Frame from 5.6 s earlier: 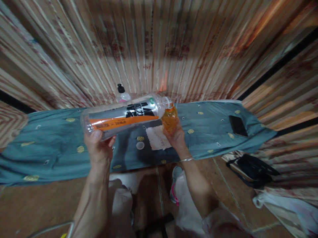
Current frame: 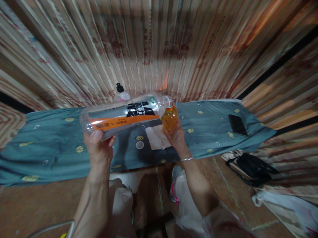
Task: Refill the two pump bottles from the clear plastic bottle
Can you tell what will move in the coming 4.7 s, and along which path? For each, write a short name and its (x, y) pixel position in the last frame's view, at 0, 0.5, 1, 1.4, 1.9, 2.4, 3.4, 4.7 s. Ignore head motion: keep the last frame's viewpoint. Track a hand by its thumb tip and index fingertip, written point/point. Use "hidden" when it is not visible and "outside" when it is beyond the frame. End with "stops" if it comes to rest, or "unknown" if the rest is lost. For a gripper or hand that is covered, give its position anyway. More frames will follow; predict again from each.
left hand: (102, 128)/(101, 123) (103, 129)/(99, 123) (102, 130)/(95, 125) (100, 132)/(92, 126) (100, 133)/(94, 128) (100, 133)/(94, 126) (102, 135)/(93, 125) (103, 136)/(93, 121)

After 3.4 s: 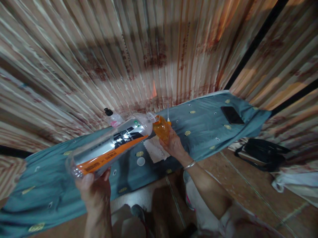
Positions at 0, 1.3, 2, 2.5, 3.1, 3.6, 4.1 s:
left hand: (96, 170)/(86, 160) (96, 170)/(85, 157) (97, 171)/(83, 155) (98, 171)/(84, 154) (97, 171)/(84, 156) (98, 170)/(85, 157) (98, 169)/(83, 159)

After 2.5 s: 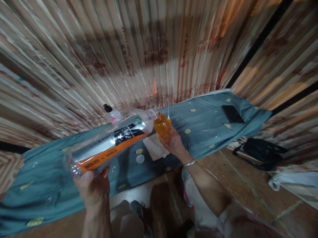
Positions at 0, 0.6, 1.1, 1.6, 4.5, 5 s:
clear plastic bottle with orange and silver label: (110, 142) (110, 142) (110, 142) (111, 142) (119, 142) (117, 142)

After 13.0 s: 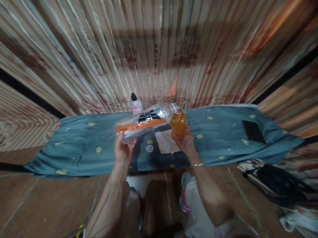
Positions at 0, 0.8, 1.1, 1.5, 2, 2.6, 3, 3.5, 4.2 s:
clear plastic bottle with orange and silver label: (143, 122) (145, 123) (144, 124) (142, 125) (140, 128) (142, 129) (144, 130) (146, 133) (135, 126)
left hand: (122, 132)/(125, 129) (125, 134)/(133, 131) (124, 134)/(135, 131) (121, 136)/(132, 132) (119, 138)/(133, 134) (122, 139)/(134, 135) (123, 139)/(135, 135) (129, 141)/(141, 137) (128, 144)/(136, 142)
right hand: (171, 133)/(184, 121) (170, 131)/(188, 119) (170, 131)/(185, 119) (175, 127)/(186, 120) (176, 127)/(185, 121) (186, 125)/(200, 118) (185, 131)/(205, 112) (141, 133)/(149, 122) (126, 130)/(140, 115)

